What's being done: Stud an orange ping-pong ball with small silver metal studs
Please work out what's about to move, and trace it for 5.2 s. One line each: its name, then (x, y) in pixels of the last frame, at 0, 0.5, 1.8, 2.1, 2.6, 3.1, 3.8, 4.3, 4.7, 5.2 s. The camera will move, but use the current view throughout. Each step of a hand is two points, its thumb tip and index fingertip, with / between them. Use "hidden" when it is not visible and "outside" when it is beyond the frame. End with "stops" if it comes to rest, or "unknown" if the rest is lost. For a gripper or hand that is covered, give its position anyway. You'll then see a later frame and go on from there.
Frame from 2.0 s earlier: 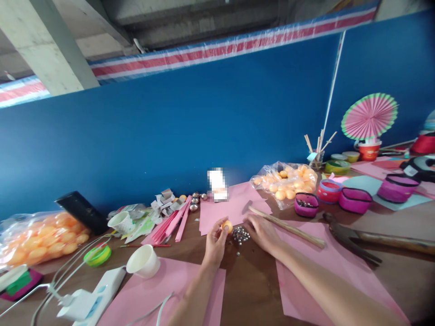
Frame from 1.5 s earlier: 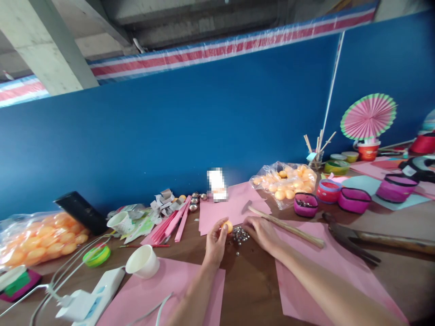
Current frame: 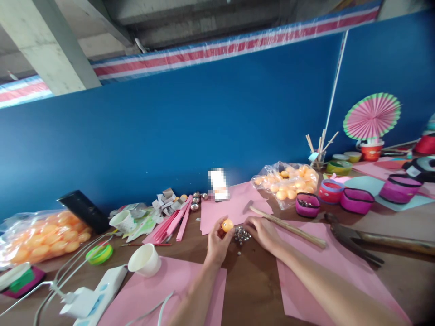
left hand: (233, 229)/(226, 216) (228, 225)/(223, 213) (229, 226)/(224, 215) (231, 227)/(226, 215) (230, 227)/(226, 216) (231, 227)/(226, 217) (238, 233)/(233, 218) (236, 230)/(233, 220) (239, 233)/(234, 221) (234, 230)/(229, 219)

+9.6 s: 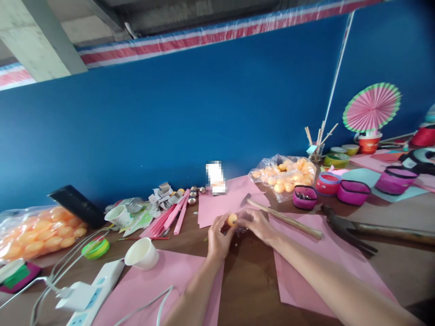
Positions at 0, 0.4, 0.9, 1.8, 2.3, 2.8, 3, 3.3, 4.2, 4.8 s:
orange ping-pong ball: (232, 219) (231, 218) (230, 220) (220, 216) (221, 217) (226, 218) (227, 217) (227, 218) (230, 217) (232, 217)
left hand: (236, 225)/(231, 212) (234, 223)/(230, 211) (230, 221)/(229, 213) (218, 215)/(219, 210) (219, 215)/(220, 210) (227, 219)/(224, 210) (230, 221)/(223, 209) (233, 223)/(224, 210) (233, 223)/(228, 212) (234, 224)/(229, 212)
right hand: (238, 220)/(239, 221) (238, 219)/(238, 218) (236, 222)/(235, 217) (245, 225)/(245, 223) (250, 243)/(247, 242) (239, 225)/(238, 225) (241, 217)/(238, 217) (243, 217)/(239, 217) (240, 218)/(239, 219) (239, 220)/(238, 222)

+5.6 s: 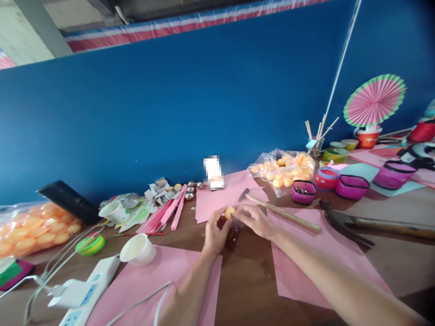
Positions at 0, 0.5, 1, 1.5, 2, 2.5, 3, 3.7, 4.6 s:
orange ping-pong ball: (230, 213) (229, 213) (230, 214) (232, 214) (233, 215) (232, 214) (217, 211) stops
small hammer with light wooden handle: (279, 211) (279, 211) (279, 211) (279, 211) (279, 211) (279, 211) (279, 211) (264, 204) (261, 209)
left hand: (232, 219)/(228, 208) (232, 219)/(228, 208) (232, 219)/(229, 208) (233, 221)/(233, 209) (233, 221)/(233, 209) (234, 220)/(230, 208) (217, 211)/(213, 202) (221, 212)/(215, 206) (221, 214)/(215, 205)
right hand: (237, 214)/(238, 219) (237, 216)/(237, 219) (237, 217)/(236, 219) (239, 217)/(238, 218) (239, 217)/(240, 217) (238, 213)/(238, 216) (259, 205)/(260, 199) (251, 203)/(246, 200) (246, 207)/(240, 201)

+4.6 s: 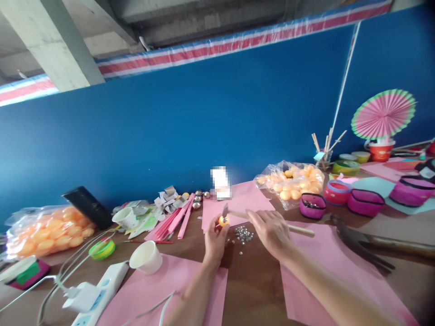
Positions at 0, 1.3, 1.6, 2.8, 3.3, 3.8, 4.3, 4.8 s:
small hammer with light wooden handle: (268, 222) (270, 224) (269, 224) (285, 220) stops
left hand: (228, 224)/(222, 215) (227, 223)/(222, 214) (229, 223)/(223, 214) (230, 225)/(222, 214) (228, 224)/(221, 218) (227, 223)/(220, 214) (230, 225)/(222, 212) (236, 229)/(229, 215)
right hand: (253, 219)/(247, 213) (254, 218)/(250, 215) (255, 218)/(250, 214) (268, 212)/(267, 213) (257, 217)/(253, 214) (243, 251)/(241, 256) (244, 233)/(244, 236) (244, 229)/(246, 233)

